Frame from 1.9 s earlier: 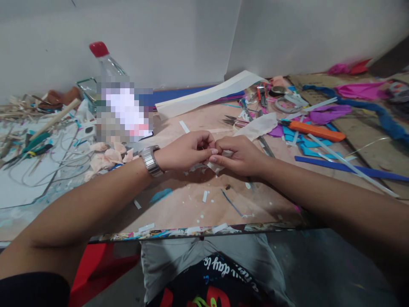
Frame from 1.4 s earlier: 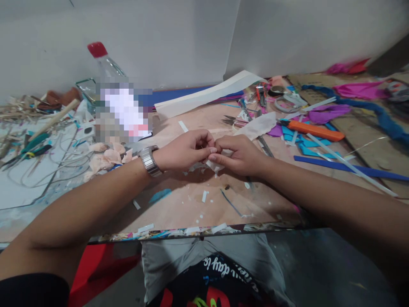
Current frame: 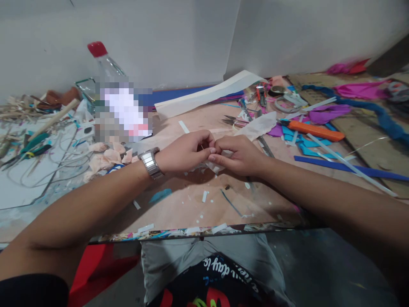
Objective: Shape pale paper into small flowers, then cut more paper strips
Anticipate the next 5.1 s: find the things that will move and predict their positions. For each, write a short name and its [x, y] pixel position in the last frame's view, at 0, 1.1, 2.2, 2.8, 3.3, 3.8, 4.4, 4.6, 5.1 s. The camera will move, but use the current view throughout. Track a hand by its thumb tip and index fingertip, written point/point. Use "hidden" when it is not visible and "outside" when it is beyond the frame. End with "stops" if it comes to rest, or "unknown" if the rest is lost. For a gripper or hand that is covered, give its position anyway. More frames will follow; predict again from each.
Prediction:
pale crepe paper strip: [216, 167] [216, 167] [213, 171] [216, 154] [217, 152] [218, 154] [217, 155] [218, 157] [219, 161]
left hand: [213, 155]/[213, 152] [212, 155]/[213, 152] [207, 158]/[211, 158] [204, 147]/[216, 142] [213, 144]/[217, 135] [210, 146]/[217, 136] [208, 144]/[213, 142] [209, 138]/[211, 139] [209, 144]/[214, 143]
right hand: [209, 157]/[217, 161] [209, 158]/[217, 162] [208, 163]/[216, 168] [212, 144]/[218, 153] [212, 141]/[216, 147] [212, 143]/[216, 148] [211, 145]/[214, 148] [214, 145]/[218, 150] [211, 147]/[216, 151]

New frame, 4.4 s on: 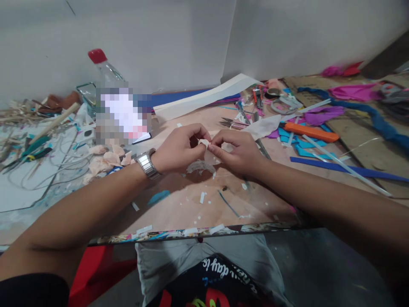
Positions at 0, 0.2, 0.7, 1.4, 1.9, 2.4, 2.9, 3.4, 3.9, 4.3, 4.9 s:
pale crepe paper strip: [213, 157] [214, 159] [216, 162] [217, 166] [217, 167] [219, 169] [222, 169] [223, 171] stops
left hand: [205, 146]/[209, 144] [205, 140]/[208, 141] [206, 146]/[210, 145] [212, 142]/[215, 141] [216, 136]/[213, 139] [214, 139]/[212, 141] [208, 145]/[211, 143] [215, 146]/[211, 142] [215, 144]/[209, 140] [213, 144]/[209, 141] [222, 146]/[210, 142]

